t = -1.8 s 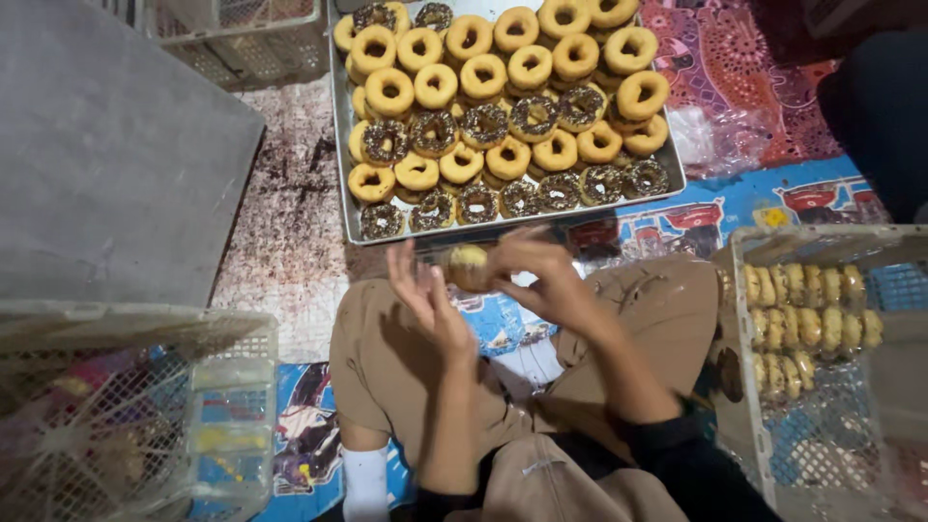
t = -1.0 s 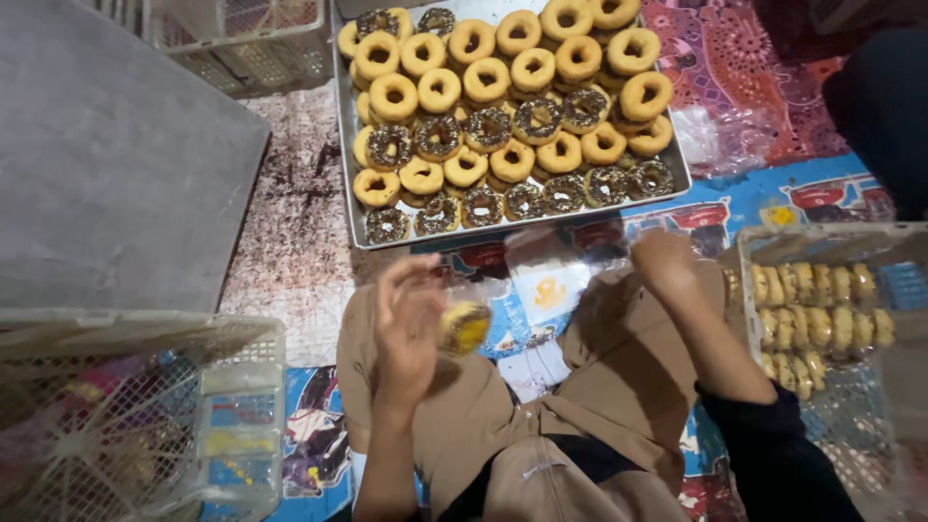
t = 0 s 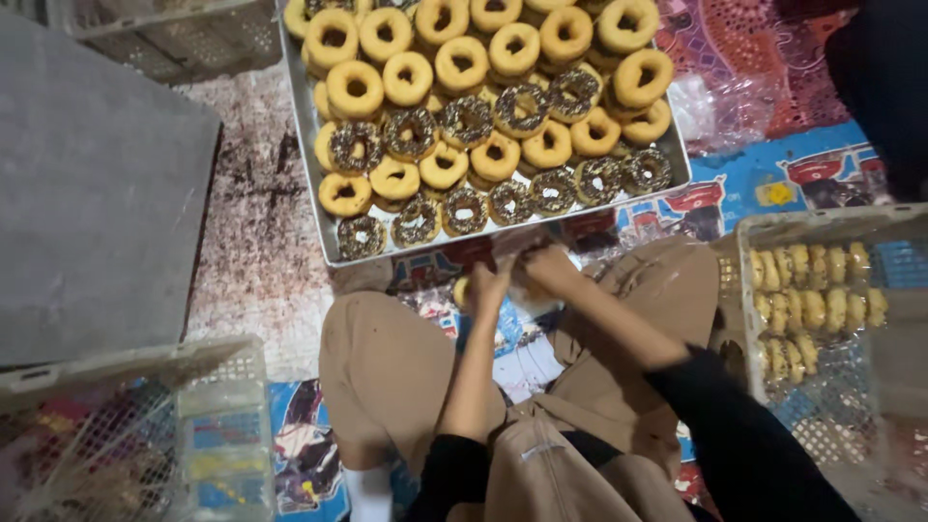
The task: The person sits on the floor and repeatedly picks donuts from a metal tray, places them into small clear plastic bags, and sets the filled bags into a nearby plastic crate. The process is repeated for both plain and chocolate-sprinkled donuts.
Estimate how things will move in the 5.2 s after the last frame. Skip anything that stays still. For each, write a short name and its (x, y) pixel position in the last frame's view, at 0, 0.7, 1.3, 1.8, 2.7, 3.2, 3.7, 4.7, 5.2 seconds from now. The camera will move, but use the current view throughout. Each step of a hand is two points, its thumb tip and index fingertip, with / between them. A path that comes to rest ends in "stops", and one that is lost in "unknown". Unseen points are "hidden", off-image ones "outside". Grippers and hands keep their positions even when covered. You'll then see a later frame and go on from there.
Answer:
chocolate-sprinkled donut: (642, 78) (642, 78) (504, 286) (453, 294) (443, 384) (419, 356) (482, 285) hidden hidden
chocolate-sprinkled donut: hidden hidden (631, 95) (631, 95) (631, 95) (631, 95) (631, 95) (543, 261) (496, 272)
clear plastic bag with yellow logo: (522, 273) (452, 251) (435, 252) (446, 289) (443, 376) (419, 355) (482, 285) hidden hidden
clear plastic bag with yellow logo: hidden hidden hidden hidden (534, 281) (534, 281) (517, 266) (453, 251) (425, 276)
left hand: (511, 252)/(496, 260) (437, 222)/(442, 217) (401, 252)/(411, 221) (421, 287)/(393, 257) (428, 337)/(432, 329) (400, 356)/(391, 357) (500, 277)/(477, 270) (423, 243)/(441, 228) (385, 273)/(401, 248)
right hand: (527, 266)/(524, 259) (581, 229)/(542, 205) (504, 309)/(523, 252) (462, 307)/(453, 290) (548, 335)/(527, 292) (468, 321)/(469, 330) (531, 284)/(529, 278) (550, 273)/(569, 217) (494, 301)/(516, 250)

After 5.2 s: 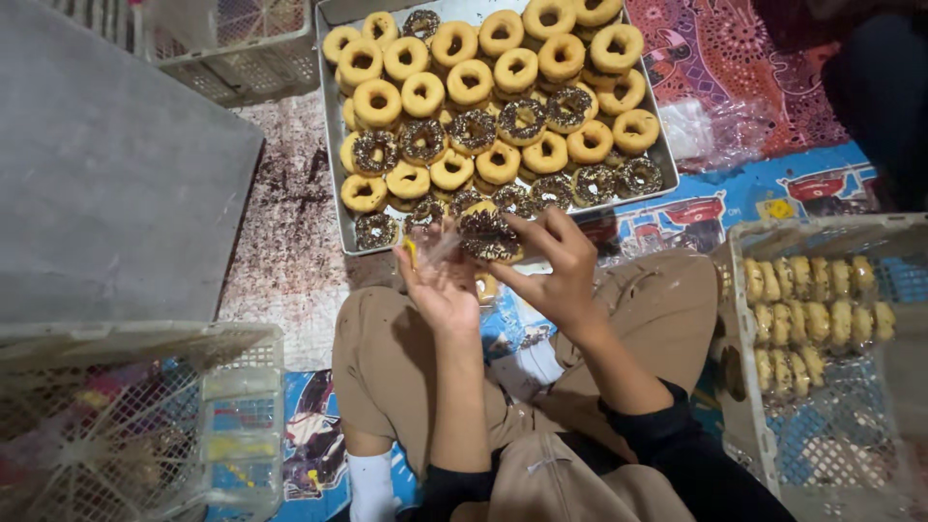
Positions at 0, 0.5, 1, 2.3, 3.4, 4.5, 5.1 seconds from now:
chocolate-sprinkled donut: hidden hidden hidden hidden hidden (490, 285) outside
chocolate-sprinkled donut: hidden hidden hidden hidden hidden (490, 280) outside
chocolate-sprinkled donut: (489, 235) (502, 254) (494, 297) (454, 278) (444, 346) (489, 278) (921, 349)
clear plastic bag with yellow logo: hidden hidden hidden hidden hidden (489, 289) outside
clear plastic bag with yellow logo: hidden hidden hidden hidden hidden (491, 277) outside
clear plastic bag with yellow logo: (432, 254) (441, 263) (450, 275) (434, 276) (442, 340) (489, 275) (922, 348)
left hand: (397, 251)/(413, 231) (416, 256)/(434, 239) (432, 268)/(433, 240) (438, 275)/(410, 230) (409, 285)/(415, 272) (485, 279)/(478, 278) (672, 333)/(656, 281)
right hand: (488, 264)/(508, 217) (505, 279)/(526, 233) (500, 317)/(511, 270) (495, 305)/(495, 256) (535, 336)/(511, 299) (479, 273)/(487, 251) (880, 343)/outside

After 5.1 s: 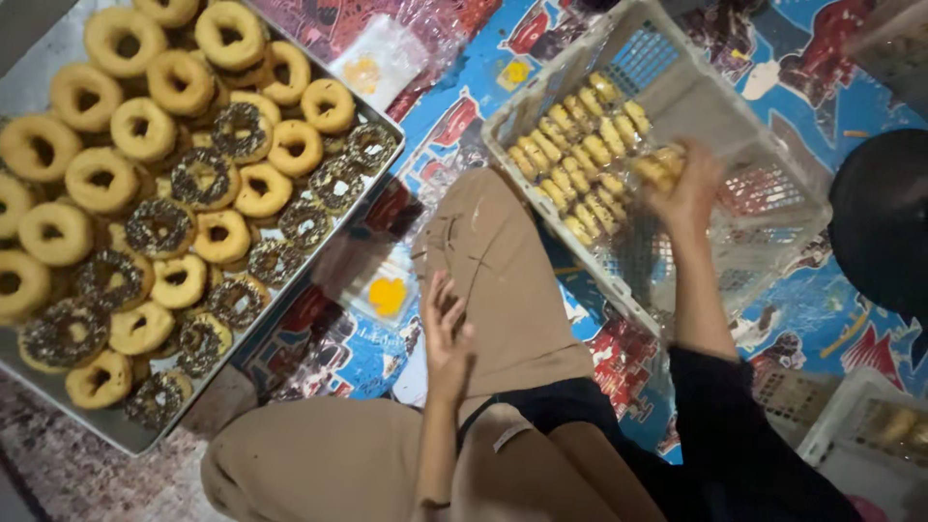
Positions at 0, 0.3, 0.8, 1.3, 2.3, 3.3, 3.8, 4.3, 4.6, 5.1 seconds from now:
chocolate-sprinkled donut: (670, 160) (642, 163) (633, 212) stops
chocolate-sprinkled donut: (658, 168) (636, 170) (622, 221) stops
chocolate-sprinkled donut: (648, 175) (634, 196) (611, 230) stops
chocolate-sprinkled donut: (241, 132) (241, 132) (241, 132) (241, 132) (275, 386) outside outside outside (250, 474) (253, 436)
clear plastic bag with yellow logo: (670, 160) (642, 163) hidden hidden hidden hidden hidden hidden hidden hidden
clear plastic bag with yellow logo: (383, 290) (383, 290) (383, 312) (355, 321) (226, 382) outside (220, 512) outside (250, 468) (253, 436)
clear plastic bag with yellow logo: hidden hidden hidden hidden hidden hidden hidden (333, 366) (333, 366) (354, 322)
left hand: (468, 324)/(432, 278) (374, 345)/(366, 320) (324, 422)/(321, 407) (325, 351)/(301, 351) (163, 439)/(165, 411) outside outside outside (205, 472)/(214, 465) (277, 396)/(269, 402)
right hand: (623, 190)/(661, 148) (621, 167)/(664, 148) (378, 301)/(367, 289) (359, 329)/(357, 326) (275, 422)/(251, 371) outside/(148, 510) (234, 515)/(202, 518) (383, 373)/(355, 352) (266, 424)/(267, 416) (349, 318)/(343, 299)

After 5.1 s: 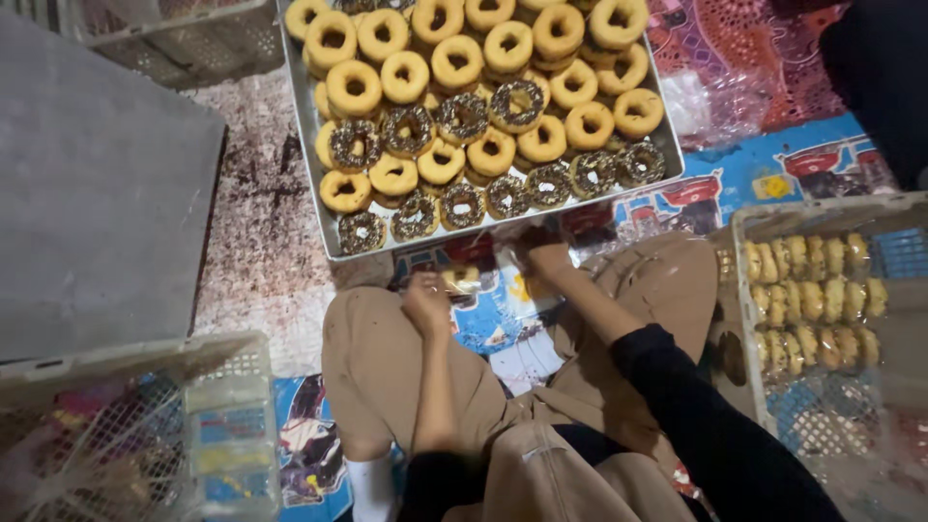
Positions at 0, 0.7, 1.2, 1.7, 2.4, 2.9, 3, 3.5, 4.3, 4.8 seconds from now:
chocolate-sprinkled donut: (518, 106) (518, 106) (524, 119) (418, 260) (538, 337) (528, 349) (497, 356) (412, 326) (464, 288) (458, 299)
clear plastic bag with yellow logo: (525, 271) (554, 257) (377, 256) (405, 248) (526, 313) (525, 323) (494, 336) (412, 323) (464, 287) (459, 292)
clear plastic bag with yellow logo: hidden hidden hidden hidden hidden hidden hidden (531, 287) (526, 275) (522, 263)
left hand: (441, 281)/(431, 281) (573, 294)/(581, 272) (346, 254)/(357, 240) (391, 252)/(383, 207) (508, 335)/(510, 320) (490, 354)/(496, 339) (461, 357)/(467, 344) (384, 321)/(380, 327) (492, 297)/(475, 280) (514, 313)/(503, 300)
right hand: (521, 265)/(527, 248) (557, 294)/(558, 278) (514, 138)/(547, 91) (439, 285)/(445, 239) (534, 307)/(522, 288) (521, 330)/(525, 316) (549, 300)/(546, 281) (439, 304)/(438, 315) (509, 247)/(509, 238) (513, 254)/(512, 248)

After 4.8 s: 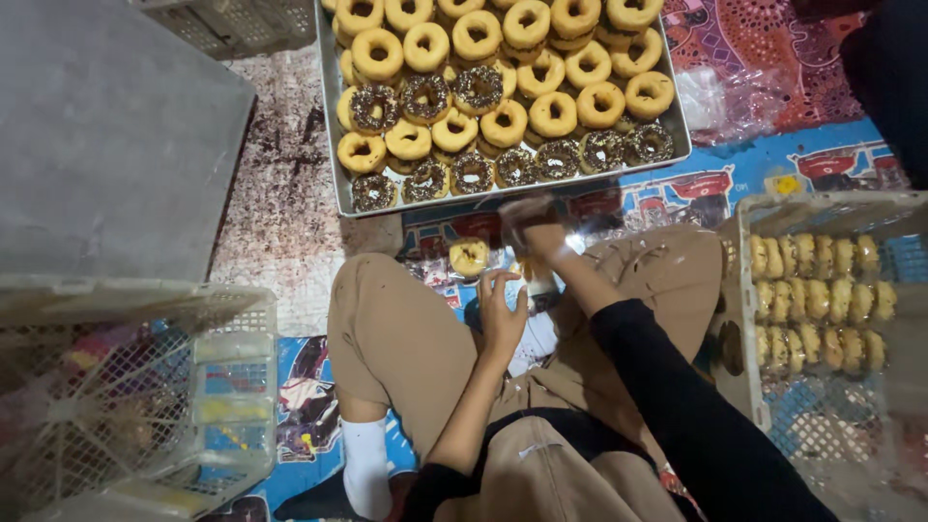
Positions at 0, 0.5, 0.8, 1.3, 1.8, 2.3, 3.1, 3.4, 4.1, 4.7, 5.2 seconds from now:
chocolate-sprinkled donut: (468, 257) (468, 257) (468, 257) (468, 257) (468, 257) (468, 257) (468, 257) (468, 257) (468, 257) (454, 279) (443, 295)
chocolate-sprinkled donut: (477, 88) (477, 88) (468, 87) (453, 225) (463, 255) (516, 274) (462, 295) (467, 294) (439, 315) (464, 266) (444, 286)
clear plastic bag with yellow logo: (468, 257) (468, 257) (468, 257) (468, 257) (468, 257) (468, 257) (468, 257) (468, 257) (468, 257) (452, 281) (440, 298)
clear plastic bag with yellow logo: (532, 246) (616, 230) (351, 242) (428, 213) (465, 253) (511, 268) (467, 295) (472, 298) (440, 310) (465, 271) (444, 287)
left hand: (521, 289)/(511, 276) (564, 266)/(557, 256) (315, 241)/(331, 235) (389, 218)/(419, 183) (444, 254)/(425, 227) (500, 297)/(490, 284) (458, 315)/(453, 299) (459, 329)/(458, 318) (400, 252)/(407, 251) (438, 284)/(431, 287) (450, 314)/(414, 282)
right hand: (524, 237)/(523, 231) (557, 279)/(565, 234) (471, 146)/(492, 91) (476, 259)/(491, 207) (481, 273)/(469, 255) (516, 303)/(512, 290) (485, 329)/(466, 305) (490, 332)/(472, 314) (508, 288)/(497, 266) (470, 280)/(479, 287) (448, 324)/(458, 264)

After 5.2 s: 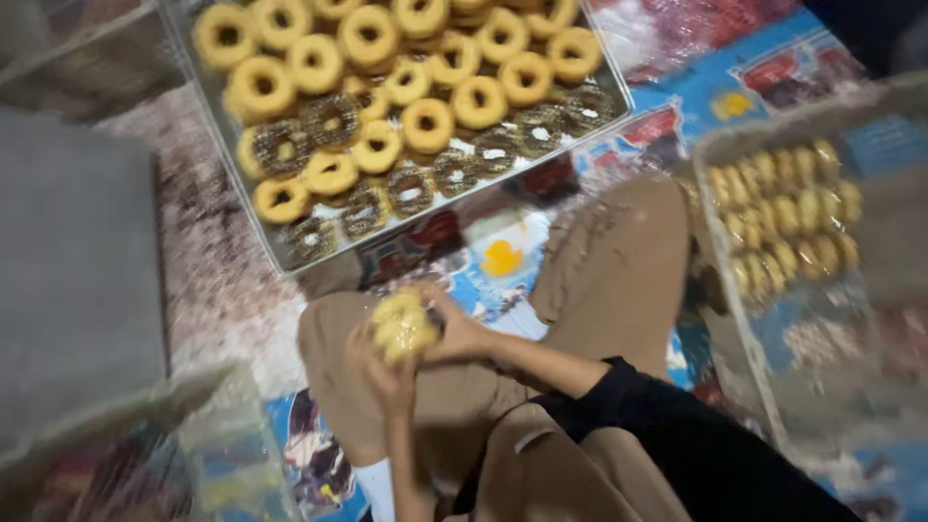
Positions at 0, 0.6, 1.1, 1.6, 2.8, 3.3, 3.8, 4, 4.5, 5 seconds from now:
chocolate-sprinkled donut: (405, 334) (790, 303) (771, 323) hidden hidden hidden hidden hidden hidden hidden
chocolate-sprinkled donut: (403, 326) (814, 297) (769, 324) (751, 335) stops
chocolate-sprinkled donut: (402, 318) (801, 292) (759, 326) (738, 336) (738, 336) (738, 336) (738, 336) (738, 336) hidden hidden
chocolate-sprinkled donut: (332, 122) (332, 122) (332, 122) (332, 122) (339, 137) (355, 280) (418, 325) (430, 323) (387, 375) (378, 333)
clear plastic bag with yellow logo: (405, 334) (790, 303) hidden hidden hidden hidden hidden hidden hidden hidden
clear plastic bag with yellow logo: (403, 326) (835, 297) hidden hidden hidden hidden hidden hidden hidden hidden
clear plastic bag with yellow logo: (402, 318) (796, 292) hidden hidden hidden hidden hidden hidden hidden hidden
clear plastic bag with yellow logo: (500, 251) (500, 251) (500, 251) (488, 255) (300, 295) (342, 271) (423, 306) (438, 304) (394, 350) (383, 329)
left hand: (416, 343)/(372, 318) (433, 339)/(379, 308) (379, 318)/(345, 308) (343, 377)/(325, 367) (239, 327)/(258, 287) (293, 302)/(295, 264) (367, 309)/(364, 290) (411, 335)/(399, 329) (341, 372)/(341, 372) (355, 355)/(352, 363)
right hand: (417, 352)/(411, 288) (750, 318)/(815, 290) (772, 312)/(773, 309) (484, 242)/(471, 224) (332, 168)/(346, 120) (358, 318)/(344, 272) (405, 324)/(385, 310) (431, 328)/(407, 312) (502, 270)/(490, 237) (405, 321)/(405, 329)

